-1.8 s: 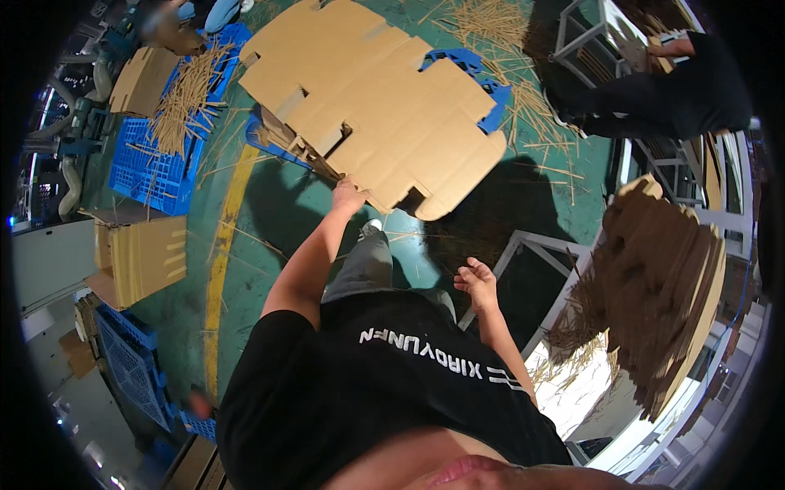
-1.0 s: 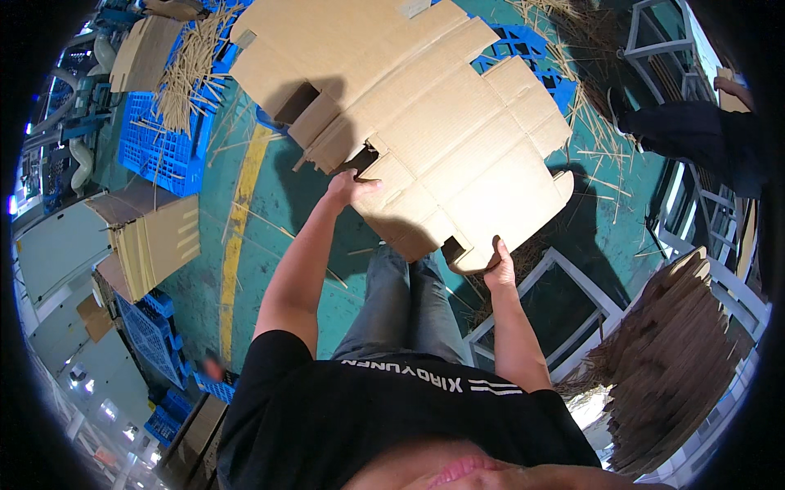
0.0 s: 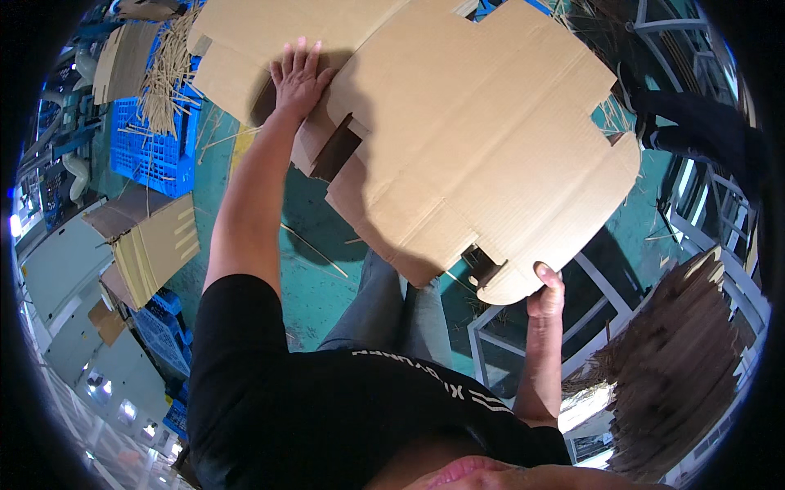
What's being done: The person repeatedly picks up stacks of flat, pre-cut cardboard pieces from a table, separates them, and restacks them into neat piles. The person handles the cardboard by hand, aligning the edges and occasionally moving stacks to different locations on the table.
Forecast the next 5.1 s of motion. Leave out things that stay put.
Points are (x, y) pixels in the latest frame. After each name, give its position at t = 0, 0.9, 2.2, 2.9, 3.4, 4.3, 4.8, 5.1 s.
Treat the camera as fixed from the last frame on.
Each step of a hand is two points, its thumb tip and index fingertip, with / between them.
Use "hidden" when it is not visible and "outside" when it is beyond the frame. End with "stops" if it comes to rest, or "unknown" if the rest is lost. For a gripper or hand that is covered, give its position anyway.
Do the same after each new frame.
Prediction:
stack of die-cut cardboard sheets: (478, 147) (475, 149) (507, 140) (503, 216) (494, 343) (500, 450) (536, 428) (541, 426)
left hand: (330, 72)/(317, 43) (320, 79)/(313, 49) (469, 36)/(482, 59) (393, 123)/(408, 134) (444, 246)/(457, 256) (542, 440)/(543, 428) (567, 419)/(565, 407) (577, 407)/(573, 390)
right hand: (536, 271)/(537, 244) (549, 255)/(550, 238) (581, 227)/(570, 222) (552, 314)/(544, 289) (489, 414)/(494, 391) (449, 469)/(454, 455) (509, 444)/(502, 452) (520, 438)/(519, 445)

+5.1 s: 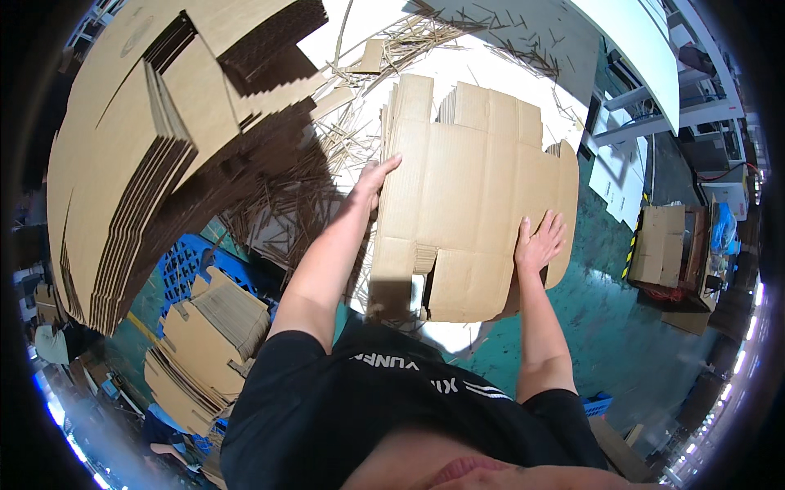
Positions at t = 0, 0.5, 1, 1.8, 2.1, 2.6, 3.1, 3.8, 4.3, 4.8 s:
bundle of cardboard scrap strips: hidden (383, 146) (388, 142) (388, 139) (390, 138) (392, 141) (392, 141) (393, 143) (392, 144) (360, 205)
left hand: (401, 155)/(394, 162) (402, 111)/(404, 124) (395, 117)/(396, 130) (412, 115)/(397, 121) (400, 114)/(392, 120) (409, 111)/(397, 113) (404, 114)/(396, 111) (408, 123)/(399, 117) (398, 126)/(398, 120) (364, 195)/(367, 171)

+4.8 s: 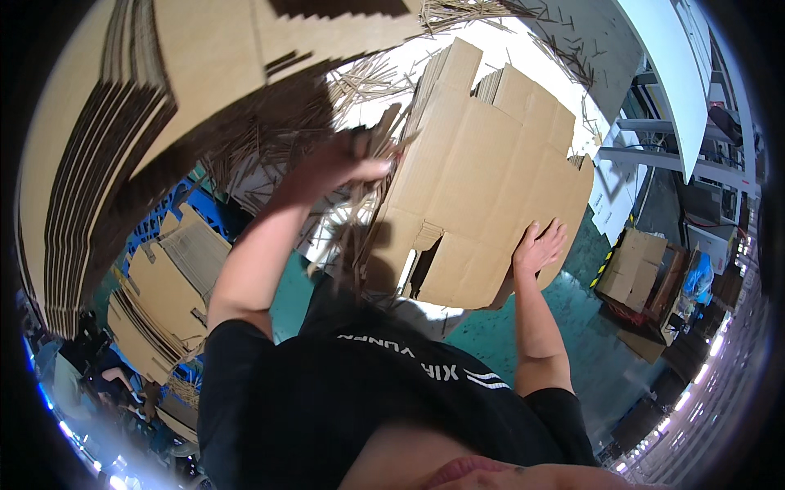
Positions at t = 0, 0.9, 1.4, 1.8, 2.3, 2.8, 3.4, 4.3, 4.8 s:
stack of die-cut cardboard sheets: (481, 184) (481, 184) (481, 184) (481, 184) (481, 184) (481, 184) (490, 191) (496, 118) (501, 120)
bundle of cardboard scrap strips: (365, 171) (230, 399) (234, 467) outside hidden hidden hidden hidden hidden
left hand: (375, 163)/(382, 135) (236, 400)/(228, 400) (228, 454)/(226, 455) outside (278, 404)/(268, 396) (290, 356)/(283, 340) (400, 211)/(386, 185) (343, 79)/(348, 84) (383, 45)/(371, 52)
right hand: (534, 223)/(558, 220) (543, 200)/(551, 191) (366, 257)/(371, 236) (305, 296)/(305, 274) (334, 323)/(338, 297) (429, 319)/(446, 302) (501, 286)/(493, 266) (547, 195)/(560, 198) (548, 197)/(562, 201)

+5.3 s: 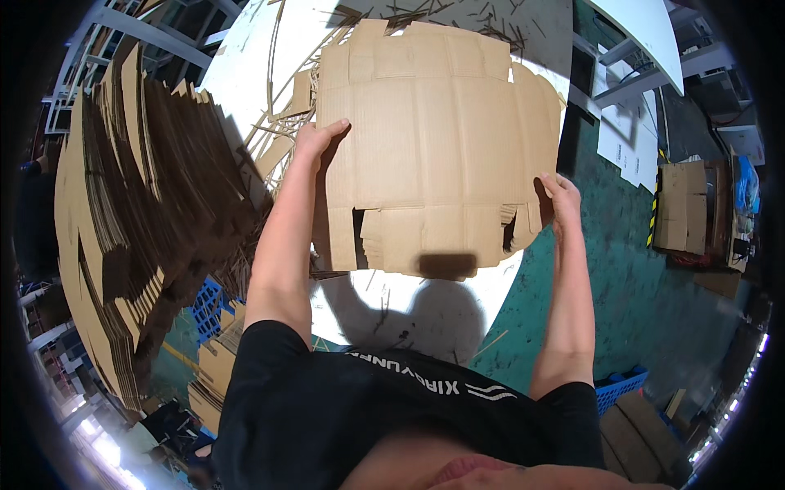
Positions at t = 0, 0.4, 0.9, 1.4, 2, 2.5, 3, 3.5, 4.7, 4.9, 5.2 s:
stack of die-cut cardboard sheets: (435, 149) (437, 171) (438, 171) (437, 186) (411, 378) (376, 411) (305, 468) (298, 467) (312, 473) stops
left hand: (345, 125)/(335, 125) (346, 143)/(330, 142) (344, 139)/(319, 138) (348, 143)/(334, 142) (314, 347)/(299, 314) (302, 384)/(272, 340) (310, 374)/(299, 360) (315, 364)/(247, 354) (343, 397)/(340, 400) (346, 395)/(341, 394) (343, 396)/(346, 401)
right hand: (540, 175)/(541, 174) (543, 203)/(540, 203) (542, 208)/(539, 208) (537, 213)/(539, 206) (528, 364)/(553, 336) (526, 384)/(563, 352) (360, 486)/outside (349, 479)/(330, 487) (375, 488)/outside (371, 487)/outside (372, 485)/outside

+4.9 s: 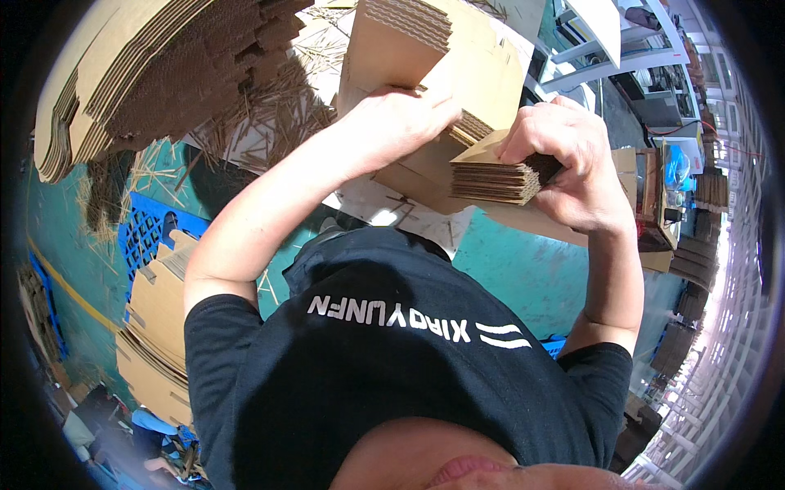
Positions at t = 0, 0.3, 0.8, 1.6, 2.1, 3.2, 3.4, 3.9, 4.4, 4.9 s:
stack of die-cut cardboard sheets: (454, 149) (457, 148) (471, 140) (522, 169) (565, 191) (521, 182) (561, 197) (563, 207) (554, 212) (550, 218)
left hand: (436, 131)/(439, 119) (429, 138)/(442, 130) (465, 164)/(491, 101) (521, 167)/(602, 114) (532, 280)/(557, 210) (546, 255)/(540, 212) (546, 259)/(538, 216) (549, 246)/(537, 198) (536, 240)/(534, 199) (531, 242)/(530, 204)
right hand: (518, 177)/(524, 166) (518, 174)/(522, 158) (501, 144)/(508, 98) (568, 212)/(574, 207) (577, 192)/(581, 182) (512, 160)/(514, 162) (521, 140)/(521, 142) (496, 234)/(458, 235) (425, 217)/(411, 195) (405, 226)/(402, 214)

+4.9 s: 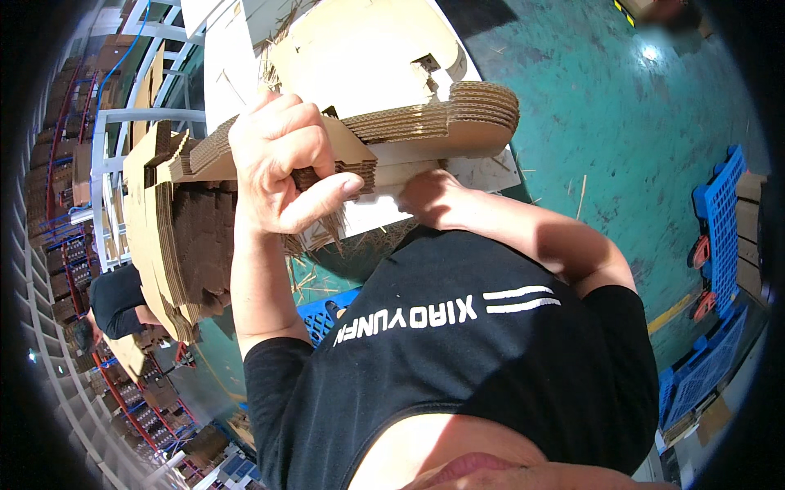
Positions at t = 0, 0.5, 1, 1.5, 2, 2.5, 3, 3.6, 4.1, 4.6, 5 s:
stack of die-cut cardboard sheets: (362, 137) (356, 141) (295, 147) (424, 108) (388, 105) (387, 133) (384, 136) (371, 164) (350, 152) (334, 157) (334, 162)
left hand: (350, 185)/(304, 172) (360, 187)/(310, 177) (382, 146)/(325, 147) (378, 116)/(348, 84) (367, 172)/(361, 160) (329, 134)/(314, 74) (338, 147)/(289, 92) (374, 178)/(329, 101) (343, 133)/(286, 88) (335, 120)/(280, 79) (341, 123)/(288, 80)
right hand: (398, 211)/(392, 203) (374, 187)/(378, 187) (493, 173)/(507, 114) (488, 79)/(491, 74) (499, 51)/(491, 55) (539, 107)/(527, 138) (486, 160)/(484, 112) (468, 181)/(481, 119) (469, 203)/(462, 151) (387, 189)/(385, 153) (395, 164)/(391, 153)

